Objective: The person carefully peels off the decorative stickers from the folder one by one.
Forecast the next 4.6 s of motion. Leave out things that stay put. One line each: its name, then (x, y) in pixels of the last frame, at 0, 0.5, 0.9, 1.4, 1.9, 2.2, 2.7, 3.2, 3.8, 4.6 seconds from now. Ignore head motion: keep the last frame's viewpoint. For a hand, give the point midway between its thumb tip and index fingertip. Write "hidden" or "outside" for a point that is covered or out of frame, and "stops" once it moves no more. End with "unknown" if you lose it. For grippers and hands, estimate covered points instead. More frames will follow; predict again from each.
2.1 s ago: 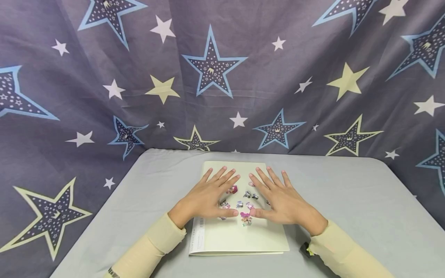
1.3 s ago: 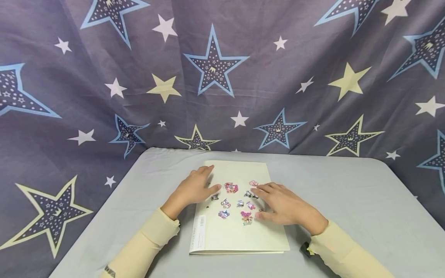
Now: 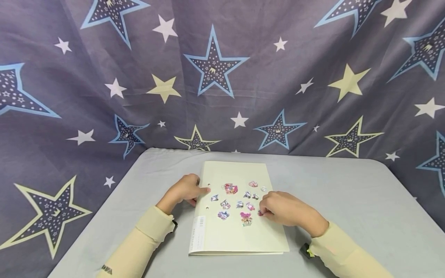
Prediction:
small purple cartoon sticker: (260, 213) (260, 212) (260, 210) (267, 203) (282, 191) (286, 189) (288, 193) (289, 194) hidden hidden
left hand: (201, 190) (199, 187) (199, 185) (200, 182) (199, 181) stops
right hand: (260, 213) (260, 212) (260, 210) (266, 201) (280, 190) (286, 188) (289, 191) (288, 194) (277, 198) (268, 204)

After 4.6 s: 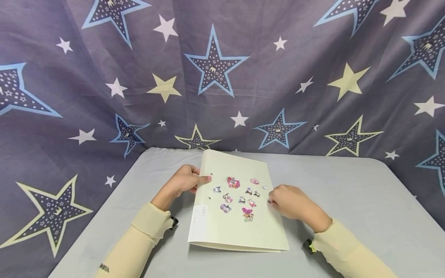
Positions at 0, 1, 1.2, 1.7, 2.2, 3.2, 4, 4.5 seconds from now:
small pink and white cartoon sticker: (270, 202) (269, 200) (269, 199) (269, 198) (271, 197) hidden (295, 190) hidden
right hand: (268, 203) (266, 199) (266, 199) (267, 197) (270, 196) (286, 188) (292, 191) (291, 193)

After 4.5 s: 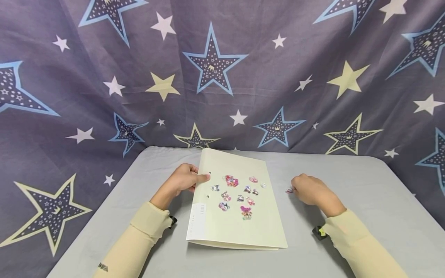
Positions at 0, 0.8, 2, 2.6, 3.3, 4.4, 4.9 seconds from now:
right hand: (290, 191) (263, 193) (247, 213) stops

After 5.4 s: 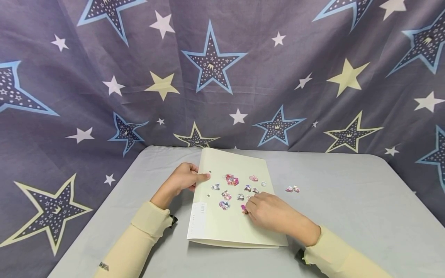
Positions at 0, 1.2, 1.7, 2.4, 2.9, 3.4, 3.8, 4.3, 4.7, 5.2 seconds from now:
large magenta cartoon sticker: (245, 209) (245, 207) (254, 199) (269, 184) (284, 181) (283, 186) (283, 190) (282, 192) hidden hidden
right hand: (245, 209) (247, 202) (255, 194) (271, 181) (283, 178) (285, 181) (282, 190) (279, 193) (275, 189) (273, 185)

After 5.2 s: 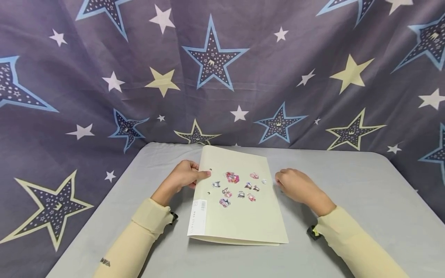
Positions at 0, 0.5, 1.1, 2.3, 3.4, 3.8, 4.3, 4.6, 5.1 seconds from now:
right hand: (273, 183) (268, 178) (263, 180) (263, 184) (261, 180) (262, 178) (263, 177) (269, 174) (279, 173)

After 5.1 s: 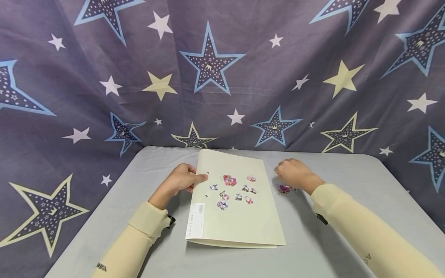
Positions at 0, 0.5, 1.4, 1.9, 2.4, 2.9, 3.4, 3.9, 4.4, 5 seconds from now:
right hand: (275, 175) (276, 180) (271, 180) (260, 178) (252, 180) (249, 180) (248, 179) (247, 179) (249, 178) (251, 176)

